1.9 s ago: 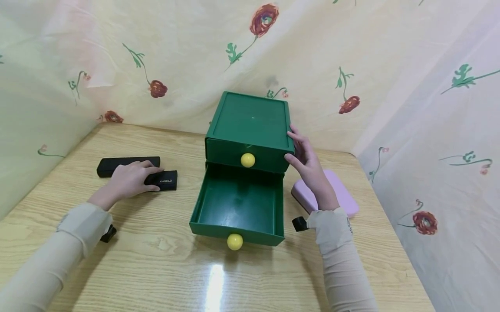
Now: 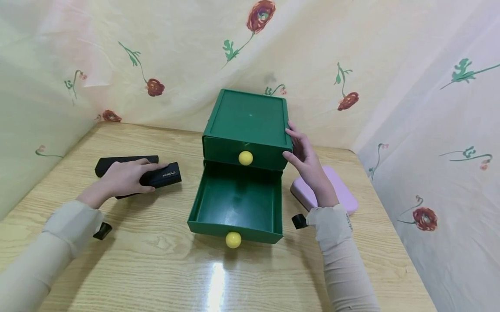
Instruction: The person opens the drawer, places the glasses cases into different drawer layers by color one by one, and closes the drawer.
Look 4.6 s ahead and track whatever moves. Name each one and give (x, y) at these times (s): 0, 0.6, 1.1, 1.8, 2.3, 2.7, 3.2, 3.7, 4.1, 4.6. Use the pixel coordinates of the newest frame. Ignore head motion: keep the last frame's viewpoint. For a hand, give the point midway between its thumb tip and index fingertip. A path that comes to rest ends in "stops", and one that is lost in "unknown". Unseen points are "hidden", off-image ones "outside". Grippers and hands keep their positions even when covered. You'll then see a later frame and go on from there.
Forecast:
black glasses case: (148, 179) (158, 174) (171, 177) (208, 181) (230, 186) (240, 187) (240, 193) stops
left hand: (168, 178) (180, 175) (198, 178) (231, 185) (251, 190) (260, 192) (259, 199) (256, 195) (256, 197) (250, 198)

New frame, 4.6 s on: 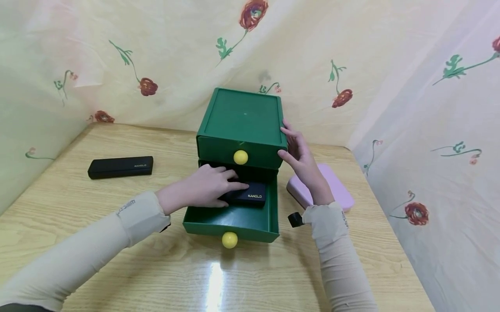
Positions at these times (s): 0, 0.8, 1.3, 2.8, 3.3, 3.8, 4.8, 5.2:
black glasses case: (233, 192) (236, 186) stops
left hand: (246, 197) (247, 188) (247, 184) (219, 176) (184, 165) (154, 160) (145, 164) (142, 166)

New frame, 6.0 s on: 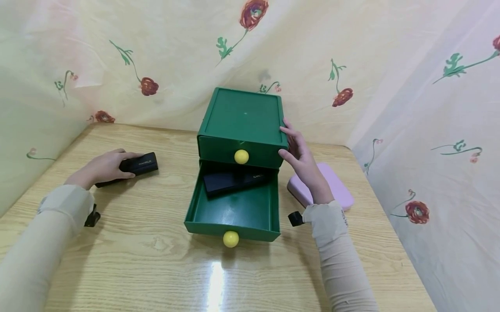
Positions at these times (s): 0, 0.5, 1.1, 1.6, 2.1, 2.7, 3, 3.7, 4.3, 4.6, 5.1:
black glasses case: (126, 169) (133, 168) (141, 170) (149, 172) (172, 180) (206, 189) (219, 197) (235, 206) (233, 209) (232, 208) (234, 205)
left hand: (146, 166) (154, 166) (163, 170) (172, 172) (200, 182) (230, 192) (242, 199) (258, 209) (257, 211) (255, 211) (258, 207)

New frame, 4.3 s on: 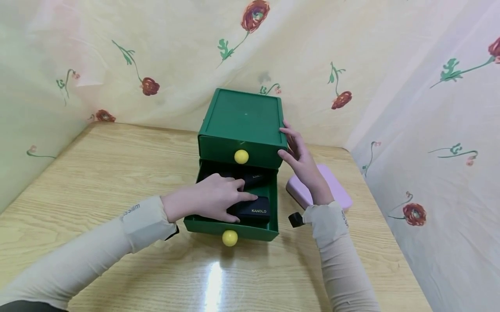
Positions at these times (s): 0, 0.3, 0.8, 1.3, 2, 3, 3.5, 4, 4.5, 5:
left hand: (256, 211) (255, 211) (258, 206) (260, 206) (258, 210) (255, 205) (248, 206) (244, 216) (233, 225) (227, 233)

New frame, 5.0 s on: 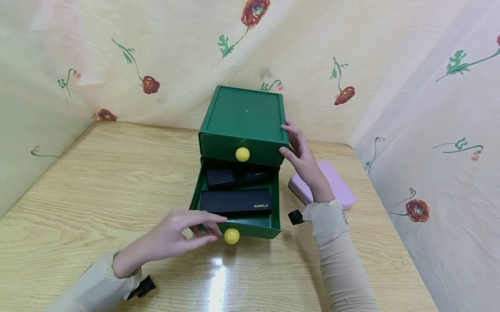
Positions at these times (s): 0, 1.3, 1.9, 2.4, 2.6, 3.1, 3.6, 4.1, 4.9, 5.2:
green drawer with yellow knob: (233, 227) (233, 227) (233, 227) (234, 223) (234, 221) (237, 215) (238, 205) (239, 195) (240, 181) (240, 179)
left hand: (228, 232) (236, 249) (239, 245) (241, 242) (241, 240) (244, 234) (247, 222) (248, 211) (249, 194) (249, 189)

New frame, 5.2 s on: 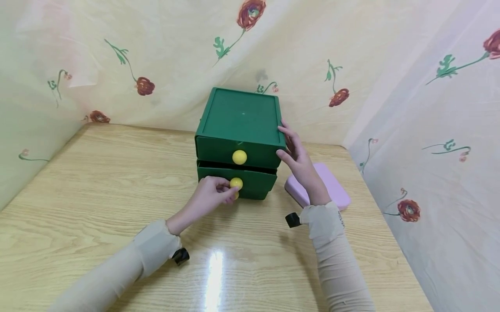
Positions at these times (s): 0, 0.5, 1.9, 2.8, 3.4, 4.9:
left hand: (246, 191) (246, 187) (226, 174) (206, 125) (208, 122) (215, 128)

